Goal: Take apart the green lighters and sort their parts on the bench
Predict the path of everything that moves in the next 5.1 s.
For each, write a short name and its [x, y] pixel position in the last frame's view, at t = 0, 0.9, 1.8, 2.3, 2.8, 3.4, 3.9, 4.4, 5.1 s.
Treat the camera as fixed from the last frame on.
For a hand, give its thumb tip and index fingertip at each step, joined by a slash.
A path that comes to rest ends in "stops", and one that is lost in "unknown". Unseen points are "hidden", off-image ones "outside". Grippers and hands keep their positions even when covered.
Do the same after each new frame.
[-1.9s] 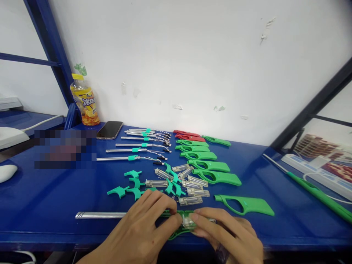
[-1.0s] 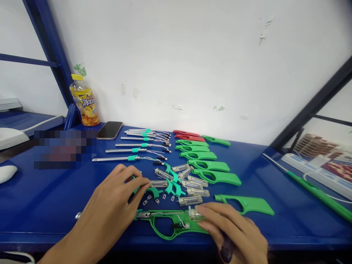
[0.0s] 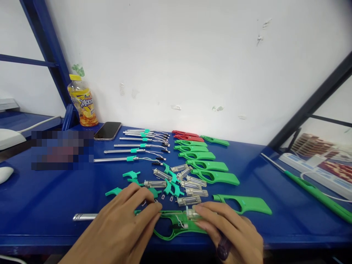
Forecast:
metal lighter tube with wires: [93, 217] [118, 216] [132, 191] [143, 172] [125, 151] [129, 151] [129, 149] [130, 146] [131, 145]
clear fuel tank: [195, 214] [189, 215] stops
purple-handled screwdriver: [223, 248] [212, 244] [212, 243] [212, 239] [210, 239] [210, 238] [210, 239] [210, 239] [215, 244]
left hand: [150, 205]/[163, 213] [118, 219]/[144, 213] unknown
right hand: [201, 219]/[195, 211] [193, 221]/[186, 212] [192, 223]/[184, 213] [193, 223]/[183, 212] [192, 222]/[183, 213] [191, 221]/[183, 212] [192, 223]/[183, 212] [191, 222]/[182, 212] [195, 223]/[186, 211]

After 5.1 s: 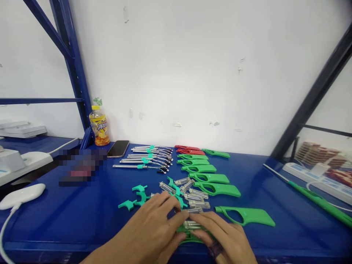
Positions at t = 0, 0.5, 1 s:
clear fuel tank: [192, 224] [174, 190] [156, 183]
purple-handled screwdriver: [216, 250] [225, 254] [285, 235]
left hand: [180, 230]/[187, 220] [163, 187]/[169, 190] [147, 181]/[146, 178]
right hand: [197, 231]/[189, 220] [205, 225]/[197, 224] [257, 227]/[245, 217]

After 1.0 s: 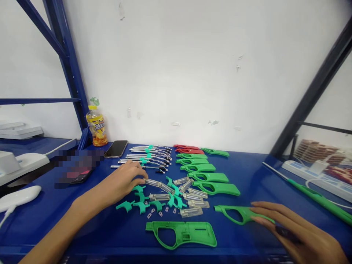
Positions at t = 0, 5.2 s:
purple-handled screwdriver: [286, 234] [186, 263]
green long-neck lighter: [320, 202] [218, 228]
right hand: [258, 226]/[245, 216] [175, 251]/[173, 244]

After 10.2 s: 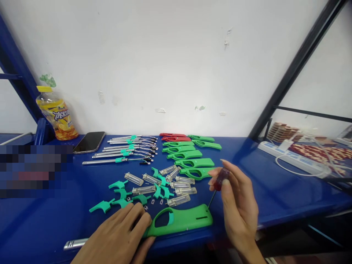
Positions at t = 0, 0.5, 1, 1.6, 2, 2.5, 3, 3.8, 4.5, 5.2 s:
purple-handled screwdriver: [221, 180] [224, 183] [223, 181] [220, 193] [224, 183] [227, 183] [225, 183] [223, 184] [230, 183] [219, 178]
green long-neck lighter: hidden hidden [174, 222] [173, 221] [173, 220] [173, 220] [173, 220] [173, 220] [173, 220] [171, 202]
teal trigger: hidden hidden [171, 218] [171, 217] [171, 216] [171, 216] [171, 217] [171, 217] [171, 217] [165, 202]
right hand: [223, 183]/[223, 166] [221, 185]/[227, 170] [222, 184]/[225, 167] [209, 194]/[224, 187] [221, 189]/[228, 173] [227, 188]/[234, 173] [223, 188]/[229, 170] [212, 188]/[224, 173] [229, 186]/[237, 167] [214, 170]/[204, 166]

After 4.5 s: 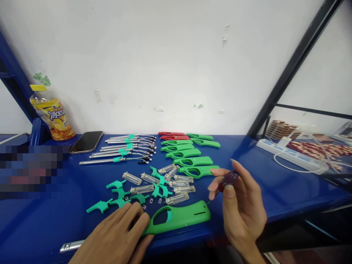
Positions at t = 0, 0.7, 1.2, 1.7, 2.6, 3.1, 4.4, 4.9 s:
purple-handled screwdriver: [228, 181] [218, 177] [214, 183] [222, 190] [223, 220] [207, 221] [241, 200] [242, 202]
green long-neck lighter: [172, 219] [169, 201] [172, 198] [174, 206] [176, 219] [174, 222] [170, 223] [174, 217]
green casing cover: hidden hidden hidden hidden hidden hidden [218, 190] [229, 194]
teal trigger: [169, 216] [164, 201] [168, 199] [170, 210] [171, 219] [171, 222] [169, 222] [169, 216]
left hand: [144, 232]/[152, 221] [135, 224]/[140, 210] [130, 230]/[145, 207] unknown
right hand: [227, 184]/[235, 165] [212, 169]/[203, 165] [192, 186]/[196, 177] [197, 193]/[202, 186] [202, 219]/[199, 222] [184, 233]/[181, 216] [215, 193]/[211, 183] [222, 199]/[220, 192]

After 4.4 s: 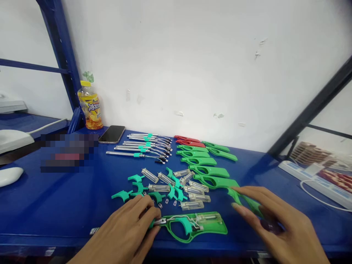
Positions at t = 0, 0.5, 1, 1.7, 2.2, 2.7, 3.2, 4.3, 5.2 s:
purple-handled screwdriver: [267, 220] [262, 223] [240, 229] [246, 218] [175, 175] [218, 197] [230, 240] [228, 244] [226, 235]
green casing cover: [250, 204] [253, 211] [257, 211] stops
teal trigger: [185, 224] [185, 219] [183, 218] [185, 220] [184, 224] [184, 224] [181, 225] [175, 216] hidden
left hand: [153, 216]/[162, 220] [151, 216]/[160, 227] [153, 213]/[162, 223] [152, 216]/[158, 229] [142, 229]/[157, 230] [155, 230]/[166, 215] [159, 221]/[171, 223] [161, 202]/[165, 209] [151, 194]/[157, 195]
right hand: [236, 207]/[231, 195] [240, 216]/[236, 207] [221, 222]/[221, 219] [228, 211]/[226, 213] [181, 177]/[169, 177] [209, 192]/[194, 194] [218, 225]/[204, 217] [215, 220]/[206, 216] [211, 225]/[199, 218]

